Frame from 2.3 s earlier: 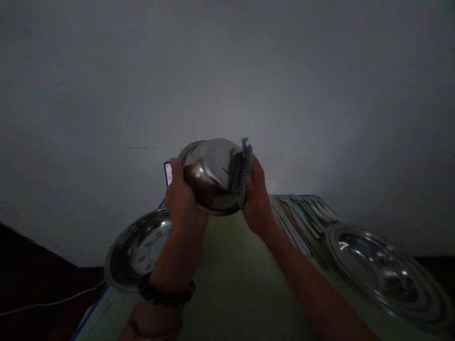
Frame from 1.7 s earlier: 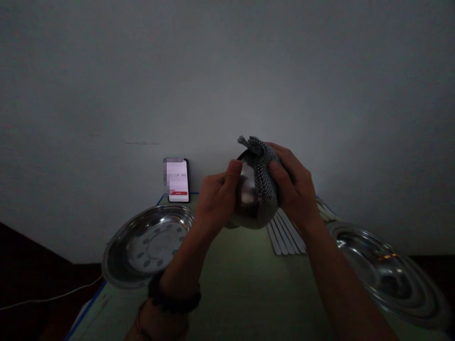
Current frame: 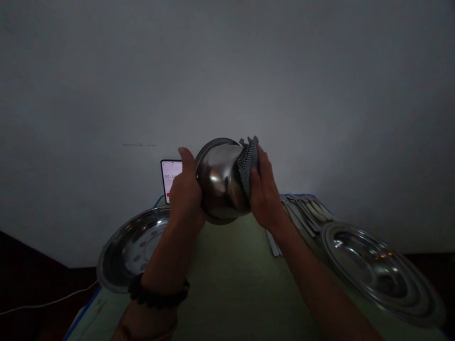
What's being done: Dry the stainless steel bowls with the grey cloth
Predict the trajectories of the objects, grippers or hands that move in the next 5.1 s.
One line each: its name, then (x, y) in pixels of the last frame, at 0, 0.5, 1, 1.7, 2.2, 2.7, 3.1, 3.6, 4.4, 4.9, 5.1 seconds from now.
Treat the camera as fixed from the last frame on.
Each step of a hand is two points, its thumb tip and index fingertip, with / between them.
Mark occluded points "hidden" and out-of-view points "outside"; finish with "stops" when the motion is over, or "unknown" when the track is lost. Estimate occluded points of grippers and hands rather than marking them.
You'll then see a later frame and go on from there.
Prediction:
stainless steel bowl with label: (223, 180) (226, 177) (232, 199) (210, 172) (240, 196) (244, 200) (235, 182) (212, 164) (226, 179) (235, 190) (217, 182)
grey cloth: (248, 166) (249, 162) (238, 163) (236, 173) (244, 165) (256, 162) (280, 169) (248, 168) (238, 160) (261, 161) (243, 168)
left hand: (188, 155)/(205, 170) (196, 148)/(212, 173) (228, 154)/(229, 192) unknown
right hand: (252, 172)/(256, 143) (253, 171)/(258, 140) (236, 180)/(231, 153) (234, 188)/(243, 159) (250, 170)/(241, 154) (269, 160)/(258, 148) (274, 159)/(264, 157) (245, 177)/(258, 151) (232, 182)/(224, 159) (263, 164)/(250, 154) (239, 180)/(229, 159)

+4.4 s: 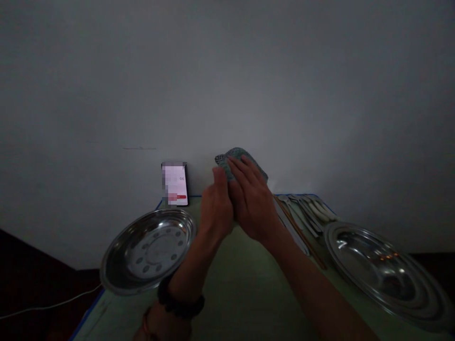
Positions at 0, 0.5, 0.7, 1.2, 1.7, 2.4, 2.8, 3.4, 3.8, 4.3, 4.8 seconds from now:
stainless steel bowl with label: (224, 182) (233, 192) (214, 185) (234, 199) (207, 179) (247, 187) (294, 212) (289, 210) (304, 219) (312, 230) (316, 227)
grey cloth: (235, 163) (259, 163) (240, 171) (243, 170) (250, 187) (249, 239) stops
stack of nested steel bowls: (387, 274) (387, 274) (387, 274) (387, 274) (387, 274) (387, 274) (388, 261) (413, 271) (392, 216) (328, 215) (340, 213)
left hand: (221, 166)/(238, 195) (213, 162)/(219, 179) (195, 162)/(202, 166) (226, 162)/(228, 195) (178, 152)/(188, 172) (258, 214)/(260, 210) (287, 231)/(294, 237) (287, 229)/(295, 235) (301, 234)/(314, 244) (317, 240)/(328, 238) (342, 250)/(331, 193)
right hand: (230, 184)/(223, 161) (262, 165)/(249, 156) (238, 182)/(227, 161) (237, 181)/(235, 153) (247, 177)/(247, 185) (305, 202)/(302, 198) (364, 242)/(365, 227) (400, 241)/(389, 232) (374, 207)/(375, 215) (342, 204)/(332, 196) (353, 204)/(340, 191)

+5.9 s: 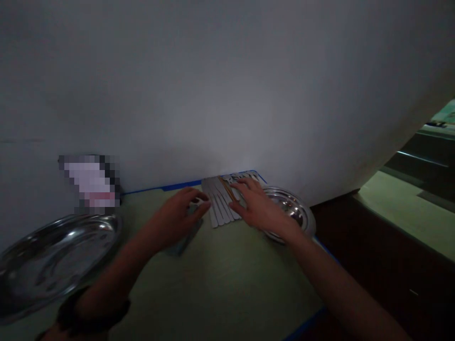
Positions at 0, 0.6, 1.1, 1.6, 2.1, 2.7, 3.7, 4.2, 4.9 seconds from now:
grey cloth: (182, 239) (145, 246) (152, 242) (157, 162) (153, 174) (149, 186) (142, 177) (153, 168) (157, 180)
steel bowl with patterned base: (57, 260) (58, 269) (51, 246) (86, 218) (140, 214) (133, 219) (115, 199) (134, 209) (140, 221)
left hand: (209, 204)/(207, 204) (45, 243)/(47, 240) (17, 219)/(21, 219) (28, 191)/(36, 198) (113, 185)/(112, 197) (114, 177)/(118, 179) (84, 162)/(96, 166) (106, 165)/(115, 168) (127, 173)/(135, 176)
right hand: (234, 202)/(233, 184) (112, 248)/(123, 235) (156, 245)/(154, 230) (167, 160)/(163, 158) unknown

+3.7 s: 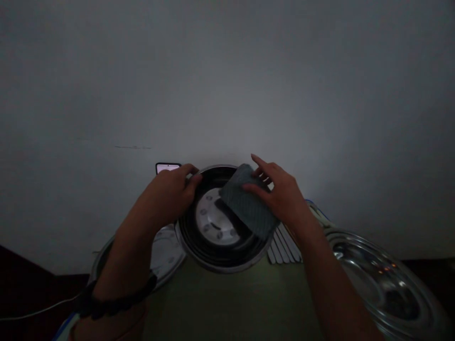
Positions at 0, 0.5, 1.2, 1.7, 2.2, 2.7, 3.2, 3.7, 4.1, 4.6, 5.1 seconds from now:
grey cloth: (249, 200) (248, 188) (253, 203) (262, 187) (247, 189) (272, 178) (255, 182) (267, 179) (267, 183) (264, 185) (259, 182)
steel bowl with patterned base: (223, 218) (236, 230) (240, 244) (240, 216) (246, 224) (242, 189) (241, 219) (243, 204) (239, 195) (239, 203) (243, 215)
left hand: (202, 175)/(198, 177) (220, 182)/(215, 182) (230, 191)/(226, 191) (220, 177)/(215, 174) (231, 197)/(229, 200) (223, 173)/(226, 159) (235, 191)/(238, 184) (226, 175)/(227, 165) (220, 171)/(219, 159) (227, 176)/(229, 167) (238, 185)/(244, 176)
right hand: (250, 181)/(252, 157) (240, 201)/(248, 180) (244, 211)/(245, 195) (251, 186)/(256, 187) (253, 193)/(245, 188) (260, 176)/(259, 174) (254, 192)/(252, 192) (257, 179)/(258, 178) (259, 187)/(259, 186) (259, 190)/(258, 188) (250, 193)/(253, 178)

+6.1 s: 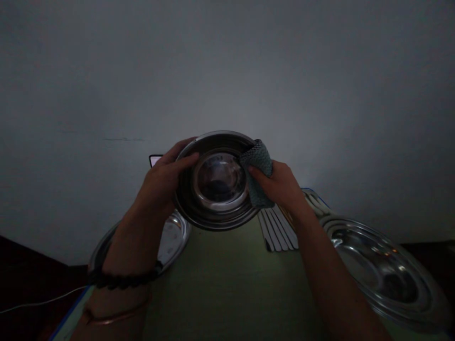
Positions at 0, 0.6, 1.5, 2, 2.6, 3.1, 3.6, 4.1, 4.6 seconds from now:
grey cloth: (259, 170) (257, 172) (255, 171) (263, 158) (246, 161) (263, 145) (258, 156) (245, 160) (254, 164)
steel bowl with patterned base: (220, 180) (221, 187) (221, 190) (221, 168) (227, 202) (211, 164) (220, 155) (232, 199) (221, 159)
left hand: (203, 154)/(201, 140) (210, 158)/(211, 147) (214, 160)/(216, 150) (195, 146)/(190, 132) (214, 154)/(231, 147) (190, 141)/(181, 115) (200, 150)/(192, 129) (225, 170)/(229, 164) (202, 160)/(198, 158)
right hand: (250, 168)/(251, 173) (249, 171)/(250, 174) (247, 172)/(249, 174) (251, 158)/(252, 164) (246, 171)/(244, 164) (251, 153)/(251, 158) (253, 161)/(255, 158) (246, 167)/(252, 166) (250, 168)/(253, 167)

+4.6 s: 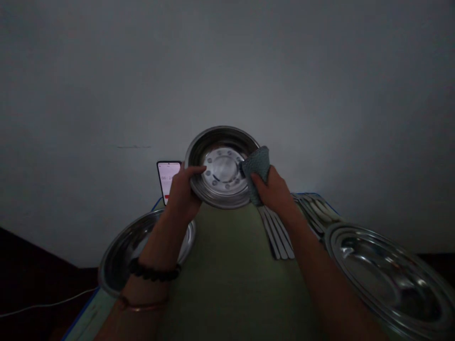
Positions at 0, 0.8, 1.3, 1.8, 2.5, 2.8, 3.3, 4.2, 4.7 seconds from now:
grey cloth: (257, 170) (259, 171) (269, 170) (264, 170) (257, 170) (220, 181) (229, 177) (217, 197) (228, 188)
steel bowl with patterned base: (224, 167) (223, 170) (218, 177) (218, 179) (221, 181) (232, 180) (227, 178) (221, 174) (214, 180)
left hand: (206, 168)/(201, 166) (201, 161)/(209, 161) (201, 165)/(207, 165) (207, 164)/(205, 162) (204, 159)/(206, 160) (206, 156)/(214, 157) (207, 156)/(212, 156) (196, 152)/(205, 152) (199, 157)/(203, 156)
right hand: (252, 174)/(255, 173) (258, 170)/(260, 170) (283, 150)/(264, 154) unknown

